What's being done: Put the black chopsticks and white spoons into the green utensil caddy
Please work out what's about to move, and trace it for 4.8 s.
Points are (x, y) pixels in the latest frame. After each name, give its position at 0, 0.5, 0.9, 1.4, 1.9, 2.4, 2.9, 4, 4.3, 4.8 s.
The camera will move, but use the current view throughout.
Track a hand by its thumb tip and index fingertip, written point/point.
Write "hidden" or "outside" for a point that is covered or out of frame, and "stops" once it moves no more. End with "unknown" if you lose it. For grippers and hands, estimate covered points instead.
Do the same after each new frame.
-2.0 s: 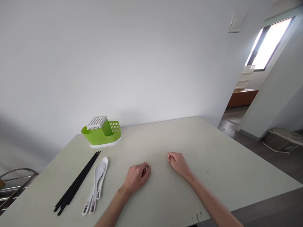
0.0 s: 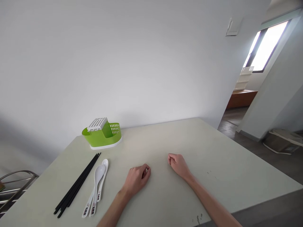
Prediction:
white spoons: (97, 187) (97, 187) (97, 187) (97, 187) (97, 187) (124, 177) (174, 164) (175, 169) stops
pair of black chopsticks: (82, 182) (82, 182) (82, 182) (82, 182) (82, 182) (82, 182) (82, 182) (92, 184) (134, 188) (150, 184)
pair of black chopsticks: (80, 182) (80, 182) (80, 182) (80, 182) (80, 182) (80, 182) (80, 182) (90, 185) (131, 188) (147, 184)
pair of black chopsticks: (77, 182) (77, 182) (77, 182) (77, 182) (77, 182) (77, 182) (77, 182) (88, 185) (129, 188) (144, 184)
left hand: (149, 169)/(149, 174) (149, 169)/(149, 174) (149, 169)/(149, 174) (123, 166)/(123, 169) (103, 180)/(101, 165) (127, 179)/(130, 164) (179, 170)/(178, 156) (103, 176)/(105, 162) (139, 180)/(139, 164) (138, 158)/(136, 145)
right hand: (172, 161)/(171, 165) (172, 161)/(171, 165) (172, 161)/(171, 165) (172, 161)/(171, 166) (172, 162)/(171, 166) (172, 161)/(171, 166) (177, 150)/(176, 147) (178, 150)/(179, 147) stops

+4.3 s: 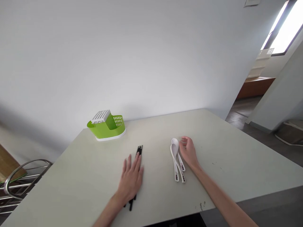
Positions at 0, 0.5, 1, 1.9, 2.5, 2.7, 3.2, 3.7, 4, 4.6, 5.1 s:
green utensil caddy: (107, 128) (107, 128) (112, 127) (154, 126) stops
pair of black chopsticks: (136, 177) (152, 173) (152, 173) (152, 173) (152, 173) (152, 173) (152, 173) (153, 174) (155, 173) (158, 170) (157, 169)
pair of black chopsticks: (134, 177) (149, 174) stops
pair of black chopsticks: (132, 177) (145, 177) stops
left hand: (142, 169)/(141, 154) (140, 148)/(138, 136) (108, 121)/(104, 115) (160, 122)/(155, 113) (137, 142)/(137, 143) (132, 143)/(132, 147) (132, 144)/(133, 148) (132, 145)/(133, 149) (133, 145)/(134, 150) stops
right hand: (180, 142)/(182, 138) (181, 141)/(182, 137) (180, 141)/(181, 137) (181, 141)/(181, 138) (185, 145)/(184, 141) (177, 148)/(176, 144) (154, 163)/(154, 163) (155, 163)/(156, 164) (155, 162)/(159, 162) (155, 161)/(157, 160) (155, 159)/(156, 159)

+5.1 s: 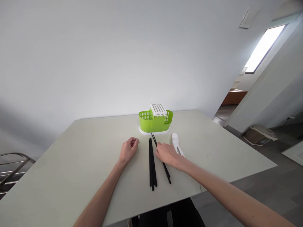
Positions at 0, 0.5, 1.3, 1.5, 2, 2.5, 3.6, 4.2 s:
pair of black chopsticks: (161, 159) (156, 164) (154, 164) (153, 164) (151, 164) (151, 165) (151, 113) (149, 102)
left hand: (139, 139)/(138, 144) (147, 141)/(149, 149) (148, 143)/(148, 152) (147, 143)/(148, 150) (146, 142)/(149, 147) (147, 143)/(149, 149) (153, 156)/(153, 161) (140, 139)/(142, 142)
right hand: (158, 150)/(159, 151) (152, 156)/(160, 158) (148, 153)/(154, 159) (147, 152)/(153, 159) (145, 154)/(151, 160) (149, 149)/(154, 155) (150, 85)/(156, 88) (151, 84)/(154, 87)

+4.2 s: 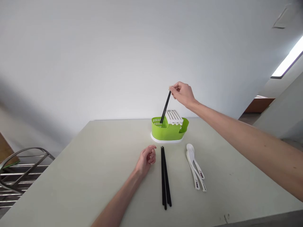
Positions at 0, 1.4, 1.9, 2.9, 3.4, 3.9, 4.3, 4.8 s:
pair of black chopsticks: (166, 107) (162, 115) stops
pair of black chopsticks: (167, 177) (167, 177) (167, 177) (168, 173) (170, 177) (173, 176) (173, 172) (167, 161)
left hand: (154, 146)/(156, 150) (153, 144)/(150, 151) (152, 144)/(148, 151) (152, 145)/(148, 151) (152, 145)/(149, 150) (150, 144)/(148, 149) (151, 144)/(148, 150) (157, 146)/(152, 155)
right hand: (169, 88)/(172, 92) (166, 104)/(165, 103) (182, 173)/(179, 180) (176, 177)/(172, 183) (182, 178)/(176, 185) (183, 181)/(179, 187) (182, 176)/(181, 182) (176, 164)/(172, 168)

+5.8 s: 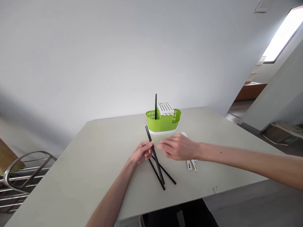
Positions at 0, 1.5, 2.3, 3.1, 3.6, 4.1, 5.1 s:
pair of black chopsticks: (155, 154) (156, 110) (154, 109) (155, 108) (156, 105) stops
pair of black chopsticks: (160, 172) (160, 172) (160, 172) (160, 172) (160, 172) (157, 166) (156, 156)
left hand: (153, 143)/(153, 149) (150, 140)/(154, 145) (136, 135)/(141, 140) (136, 136)/(139, 139) (125, 133)/(127, 135) (125, 133)/(127, 135) (154, 139)/(151, 149)
right hand: (163, 148)/(158, 149) (157, 82)/(161, 89) (150, 95)/(151, 100) (152, 96)/(152, 95) (148, 160)/(157, 156) (157, 167)/(151, 166) (153, 149)/(155, 154)

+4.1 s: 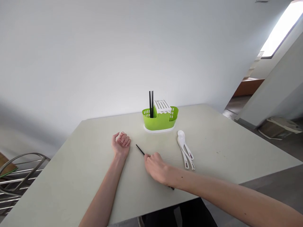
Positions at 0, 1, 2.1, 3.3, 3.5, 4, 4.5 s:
pair of black chopsticks: (154, 166) (152, 157) (152, 154) (145, 93) (146, 94) (149, 101) (152, 102)
left hand: (120, 133)/(122, 135) (150, 139)/(147, 149) (146, 137)/(145, 144) (137, 86)/(133, 92) (141, 88)/(138, 91) (147, 100)/(144, 103) (151, 100)/(146, 102)
right hand: (154, 168)/(148, 166) (149, 150)/(151, 154) (149, 152)/(155, 157) (148, 159)/(148, 156) (148, 158)/(148, 156) (147, 157)/(149, 156) (148, 156)/(149, 156)

